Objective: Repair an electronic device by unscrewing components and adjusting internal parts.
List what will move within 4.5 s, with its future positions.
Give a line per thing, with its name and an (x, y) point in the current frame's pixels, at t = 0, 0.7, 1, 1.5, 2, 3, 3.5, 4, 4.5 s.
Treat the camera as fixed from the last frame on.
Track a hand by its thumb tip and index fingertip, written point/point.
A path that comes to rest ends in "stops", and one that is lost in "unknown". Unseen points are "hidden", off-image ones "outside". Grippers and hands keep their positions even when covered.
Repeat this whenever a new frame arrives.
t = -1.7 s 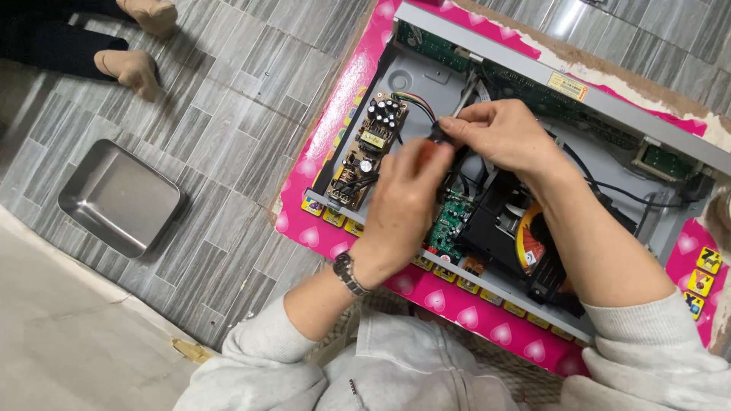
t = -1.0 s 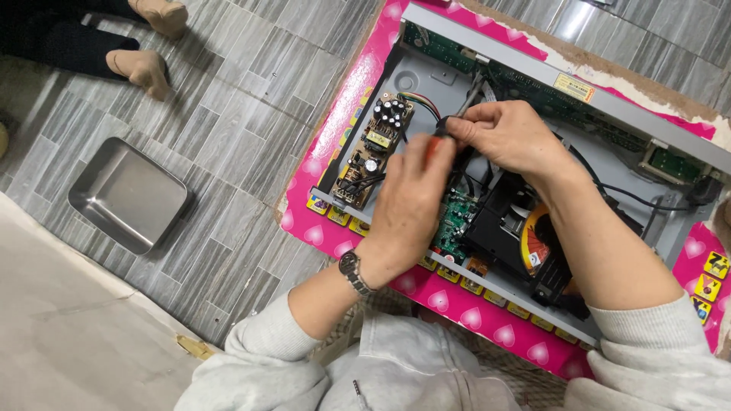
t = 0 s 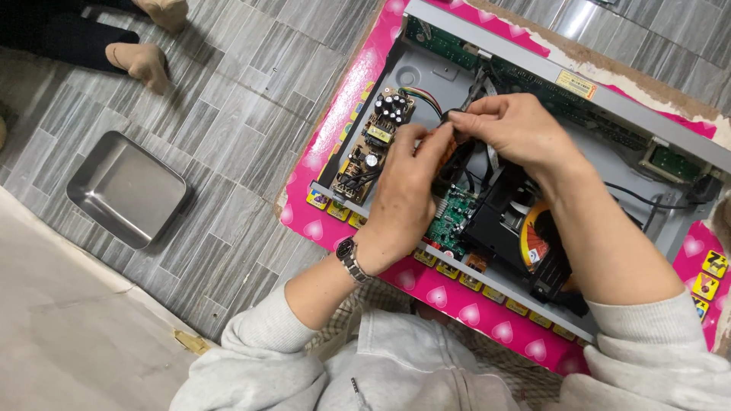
screwdriver with orange and black handle: (457, 127) (451, 126) (454, 124) (453, 137) (491, 116) (519, 156) (531, 151) (527, 133) (529, 134)
left hand: (429, 173)/(443, 116) (427, 173)/(437, 136) (439, 174)/(439, 142) (438, 187)/(422, 157) (428, 143)/(444, 137) (511, 103)/(506, 95) (503, 92)/(524, 76) (498, 88)/(509, 72) (517, 34)/(519, 28)
right hand: (452, 119)/(459, 123) (454, 154)/(431, 121) (435, 165)/(422, 122) (439, 146)/(426, 129) (469, 146)/(446, 138) (505, 205)/(545, 172) (520, 204)/(555, 168) (516, 181)/(549, 147) (515, 179)/(550, 147)

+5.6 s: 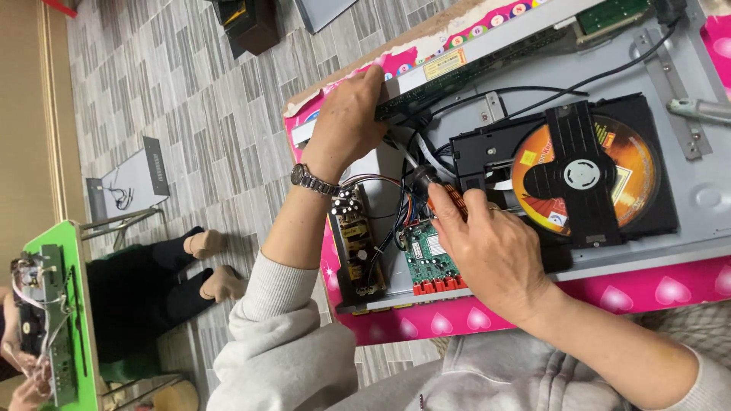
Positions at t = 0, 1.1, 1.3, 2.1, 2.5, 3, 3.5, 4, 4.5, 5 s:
screwdriver with orange and black handle: (425, 178) (419, 179) (425, 178) (422, 175) (424, 174) (435, 184) (444, 232) (486, 224) (473, 201) (485, 219)
open gray DVD player: (503, 160) (495, 161) (498, 161) (498, 167) (500, 166) (499, 170) (489, 166) (493, 167) (480, 155) (496, 162)
left hand: (372, 119)/(375, 94) (371, 111)/(373, 92) (371, 115)/(372, 96) (379, 115)/(382, 88) (379, 113)/(379, 91) (373, 132)/(385, 89) (366, 125)/(385, 85) (370, 136)/(376, 108) (343, 102)/(340, 113) (337, 102)/(356, 137)
right hand: (442, 216)/(440, 179) (443, 224)/(438, 180) (445, 222)/(447, 175) (445, 221)/(441, 177) (446, 220)/(441, 176) (460, 235)/(459, 191) (476, 266)/(482, 246) (513, 260)/(526, 233) (497, 241)/(511, 209) (512, 255)/(526, 228)

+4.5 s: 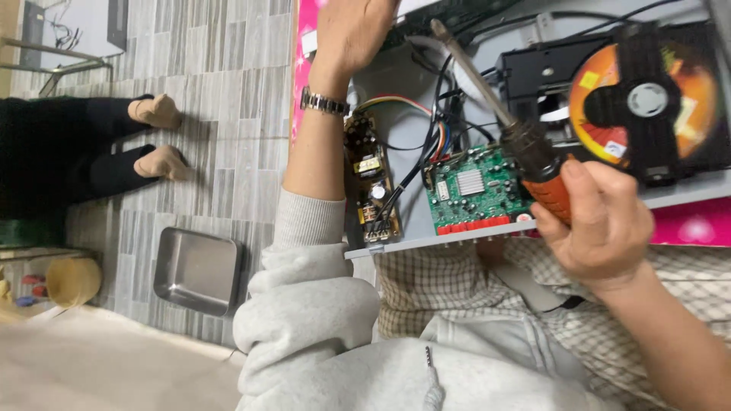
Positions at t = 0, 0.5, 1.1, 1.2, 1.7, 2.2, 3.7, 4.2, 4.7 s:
screwdriver with orange and black handle: (527, 146) (535, 169) (574, 158) (581, 156) (553, 155) (497, 137) (471, 142) (475, 142) (474, 135)
open gray DVD player: (535, 100) (559, 112) (584, 119) (583, 116) (551, 126) (557, 141) (554, 144) (565, 139) (558, 139)
left hand: outside/(383, 7) outside/(398, 42) outside/(420, 32) outside/(422, 26) (400, 8)/(392, 33) (427, 25)/(416, 47) (422, 70)/(418, 49) (429, 61)/(406, 68) (426, 65)/(403, 68)
right hand: (537, 196)/(574, 161) (548, 215)/(586, 185) (578, 219)/(614, 177) (582, 216)/(619, 172) (568, 219)/(592, 167) (518, 199)/(527, 140) (509, 191)/(473, 147) (489, 195)/(489, 162) (490, 205)/(484, 182)

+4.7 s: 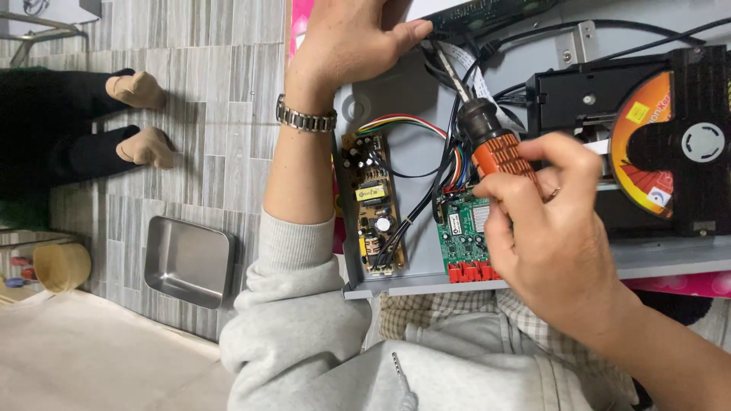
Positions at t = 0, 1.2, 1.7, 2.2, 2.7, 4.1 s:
screwdriver with orange and black handle: (479, 119) (472, 131) (523, 137) (517, 137) (544, 207) (548, 249)
open gray DVD player: (569, 123) (542, 130) stops
small metal screw: hidden hidden hidden hidden (400, 148) (424, 186)
left hand: (421, 28)/(394, 30) (374, 64)/(376, 60) (384, 90)/(376, 94) (395, 100)/(383, 103) (395, 159)/(392, 146) (401, 195)/(409, 186)
right hand: (492, 202)/(488, 177) (504, 189)/(510, 138) (553, 207)/(575, 162) (553, 208)/(569, 160) (605, 272)/(633, 217) (617, 307)/(627, 248)

